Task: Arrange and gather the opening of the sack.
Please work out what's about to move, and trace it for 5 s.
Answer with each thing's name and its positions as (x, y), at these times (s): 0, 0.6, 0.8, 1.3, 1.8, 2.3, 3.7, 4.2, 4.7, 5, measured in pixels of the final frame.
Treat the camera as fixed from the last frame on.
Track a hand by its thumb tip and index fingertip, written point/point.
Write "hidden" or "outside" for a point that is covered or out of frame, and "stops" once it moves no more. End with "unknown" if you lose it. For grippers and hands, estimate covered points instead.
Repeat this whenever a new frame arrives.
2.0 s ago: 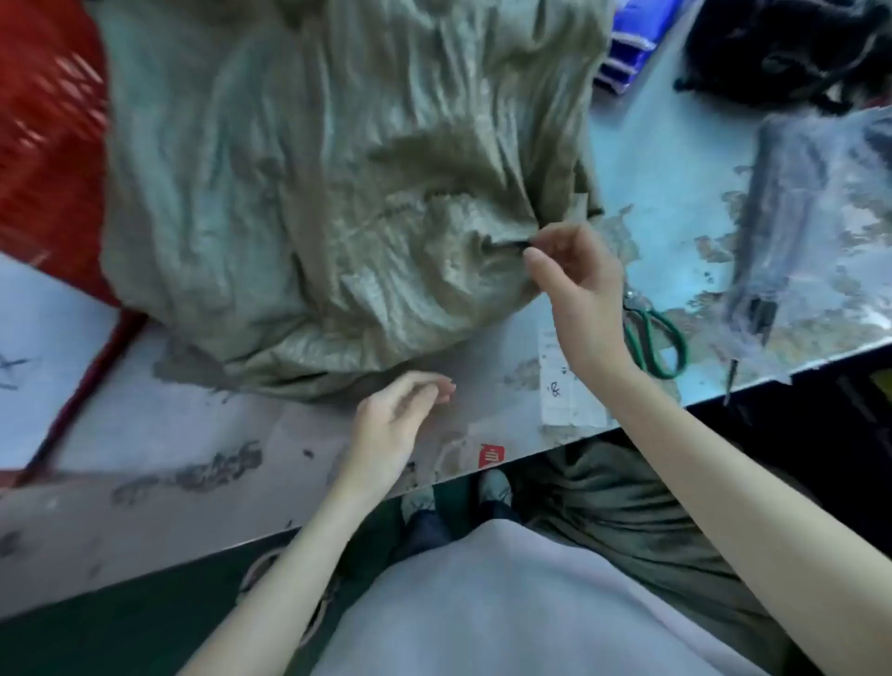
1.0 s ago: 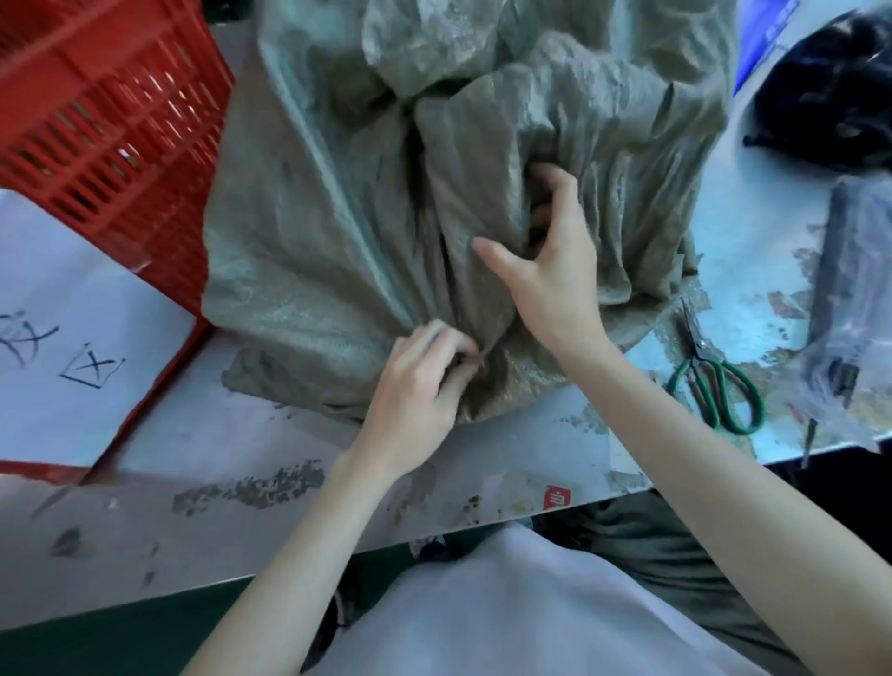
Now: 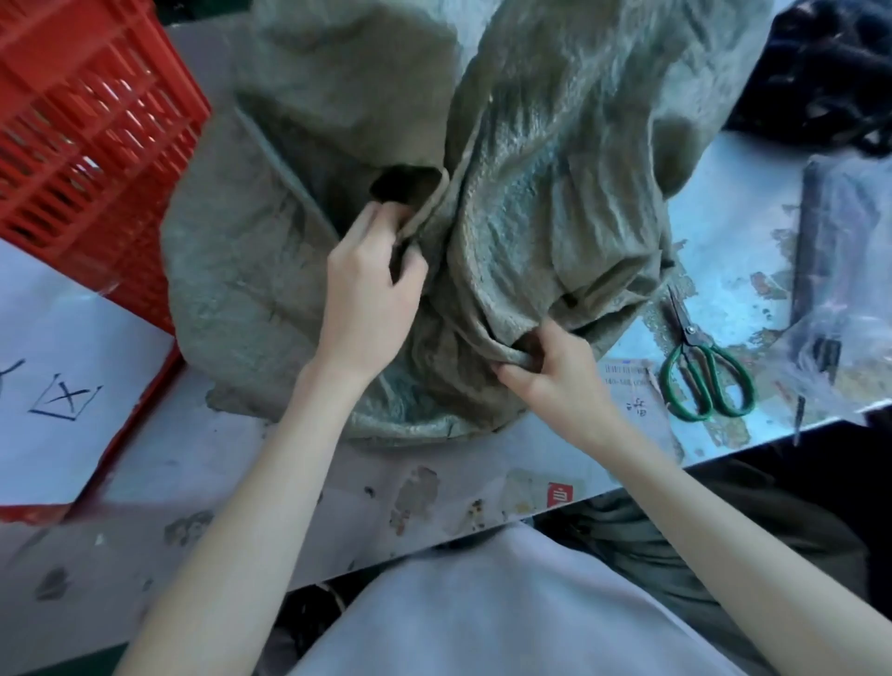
green woven sack: (439, 216) (415, 250) (414, 268) (414, 312) (443, 327) (457, 319) (472, 321) (471, 308) (457, 288) (448, 306)
left hand: (400, 241)/(413, 234) (397, 416)/(410, 397) (399, 467)/(409, 447) (393, 518)/(379, 526) (360, 452)/(391, 496) (346, 396)/(403, 372) (402, 454)/(408, 416) (425, 377)/(420, 356) (399, 367)/(397, 338) (389, 354)/(408, 340)
right hand: (498, 365)/(513, 355) (465, 346)/(475, 341) (427, 364)/(411, 357) (421, 382)/(420, 306) (531, 424)/(576, 424) (550, 493)/(543, 509) unknown

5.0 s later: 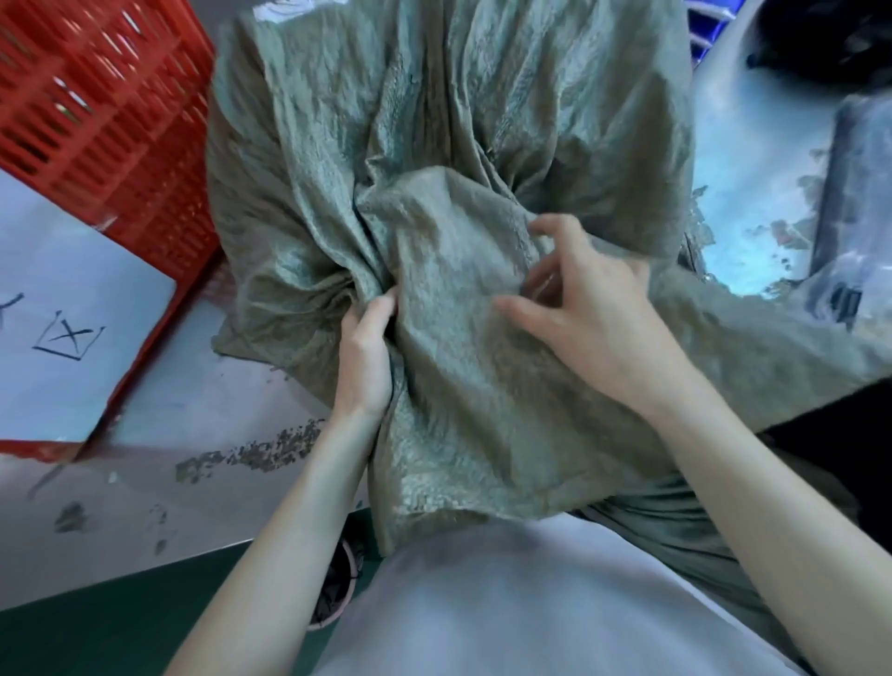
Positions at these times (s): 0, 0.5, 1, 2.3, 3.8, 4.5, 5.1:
green woven sack: (460, 237) (451, 225) (453, 207) (450, 207) (430, 214) (430, 213) (429, 225)
left hand: (398, 288)/(417, 278) (434, 309)/(435, 283) (423, 242)/(461, 265) (435, 219)/(494, 263) (483, 320)/(502, 269) (488, 289)/(498, 256) (444, 330)/(468, 273)
right hand: (495, 294)/(521, 232) (468, 326)/(500, 245) (412, 405)/(401, 393) (438, 387)/(399, 356) (524, 310)/(460, 240) (516, 298)/(522, 244) (503, 239)/(501, 229)

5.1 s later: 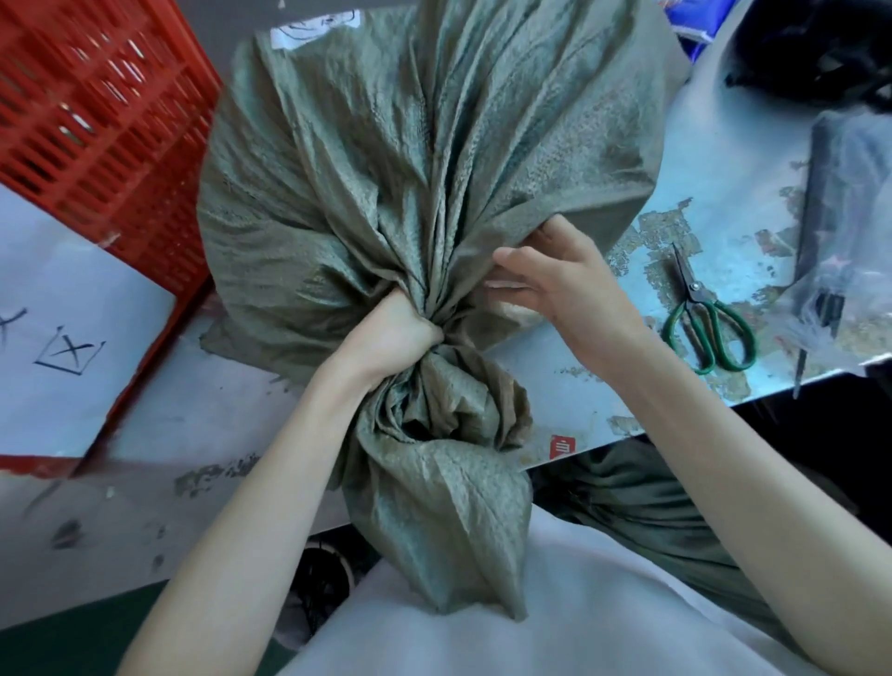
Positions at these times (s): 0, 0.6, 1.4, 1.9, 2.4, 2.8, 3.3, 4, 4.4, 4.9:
green woven sack: (425, 237) (426, 250) (441, 267) (425, 271) (427, 253) (438, 243) (447, 238) (444, 219) stops
left hand: (441, 338)/(463, 283) (469, 331)/(447, 330) (464, 366)/(467, 328) (463, 367)/(466, 360) (427, 340)/(423, 343) (407, 245)/(463, 275) (474, 218)/(530, 243) (524, 278)/(520, 276) (499, 263)/(496, 272) (530, 281)/(533, 251)
right hand: (497, 250)/(494, 240) (437, 261)/(392, 290) (493, 286)/(489, 286) (441, 310)/(403, 334) (429, 289)/(423, 300) (436, 268)/(439, 255) (450, 392)/(445, 348) (432, 358)/(416, 331) (485, 369)/(475, 361) (551, 292)/(539, 262)

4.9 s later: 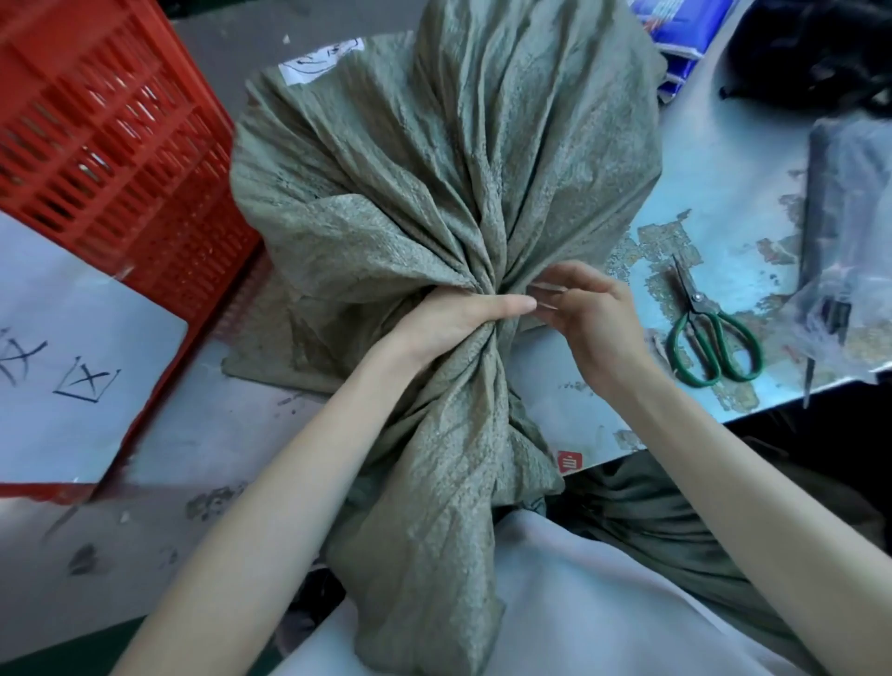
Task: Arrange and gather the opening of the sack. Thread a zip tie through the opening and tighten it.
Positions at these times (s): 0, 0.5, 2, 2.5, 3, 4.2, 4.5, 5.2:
green woven sack: (446, 244) (442, 246) (428, 241) (429, 238) (433, 234) (432, 238) (433, 245) (443, 260)
black zip tie: hidden hidden (798, 368) (784, 363) (796, 358) (684, 315) (616, 324) (691, 329)
left hand: (528, 300)/(530, 270) (510, 307)/(519, 314) (507, 289)/(490, 308) (506, 292)/(492, 310) (508, 291)/(489, 308) (506, 299)/(508, 282) (513, 314)/(509, 317) (433, 304)/(473, 282)
right hand: (550, 310)/(535, 282) (575, 310)/(566, 280) (793, 399)/(784, 392) (773, 390)/(753, 367) (798, 353)/(788, 345) (690, 324)/(680, 310) (628, 328)/(615, 323) (532, 325)/(560, 347)

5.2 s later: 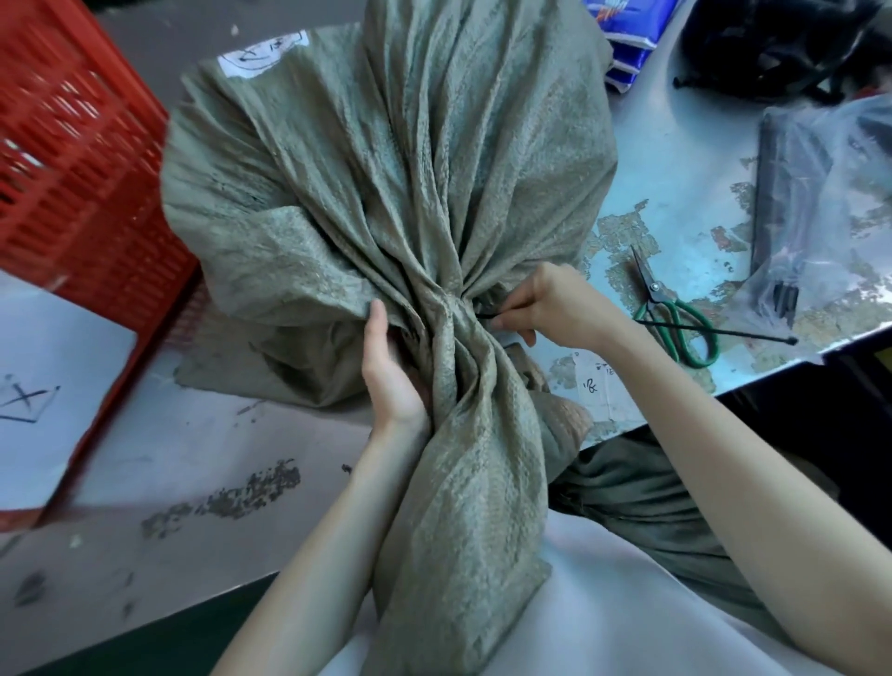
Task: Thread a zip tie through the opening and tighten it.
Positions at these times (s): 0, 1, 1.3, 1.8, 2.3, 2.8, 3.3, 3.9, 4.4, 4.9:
black zip tie: (641, 322) (596, 313) (601, 326) (493, 308) (496, 266) (471, 205) (464, 243) (414, 195) (416, 196) (409, 209)
left hand: (386, 305)/(427, 282) (421, 360)/(431, 347) (407, 366)/(428, 343) (259, 358)/(277, 358) (345, 277)/(349, 277) (411, 182)/(417, 209) (376, 196)/(390, 231) (387, 213)/(382, 242) (390, 213)/(385, 244) (389, 210)/(392, 244)
right hand: (489, 322)/(515, 344) (519, 323)/(524, 321) (511, 322)/(515, 329) (545, 302)/(540, 313) (526, 238)/(523, 233) (465, 174)/(467, 179) (428, 158)/(422, 167) (429, 189)/(433, 197) (429, 190)/(433, 199) (410, 212)/(422, 220)

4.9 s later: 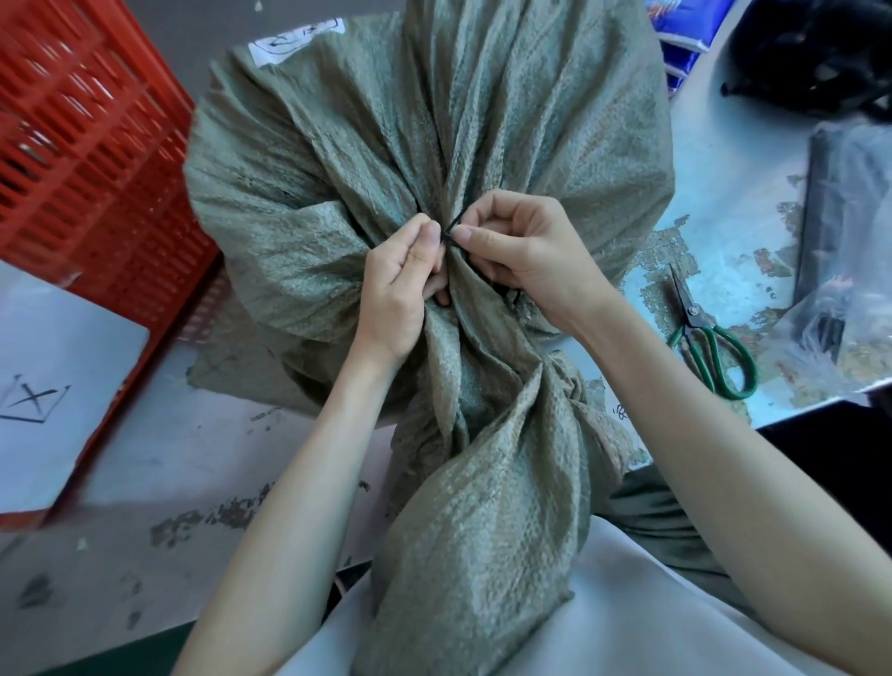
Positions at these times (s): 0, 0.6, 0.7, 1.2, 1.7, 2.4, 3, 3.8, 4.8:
green woven sack: (439, 258) (439, 258) (439, 258) (439, 258) (439, 258) (431, 251) (427, 249) (419, 244) (414, 252)
black zip tie: (454, 227) (496, 259) (484, 260) (486, 258) (505, 266) (551, 260) (548, 233) (569, 239) (278, 240)
left hand: (431, 225)/(433, 265) (458, 238)/(451, 275) (462, 244)/(454, 277) (477, 260)/(453, 289) (469, 283)/(446, 302) (496, 290)/(474, 297) (445, 269)/(430, 285) (437, 281)/(422, 290) (406, 275)/(426, 307)
right hand: (454, 230)/(468, 240) (481, 181)/(479, 248) (469, 192)/(487, 256) (495, 222)/(512, 269) (589, 185)/(608, 222) (519, 249)/(545, 307) (579, 196)/(605, 244) (616, 199)/(648, 245) (682, 296)/(689, 288)

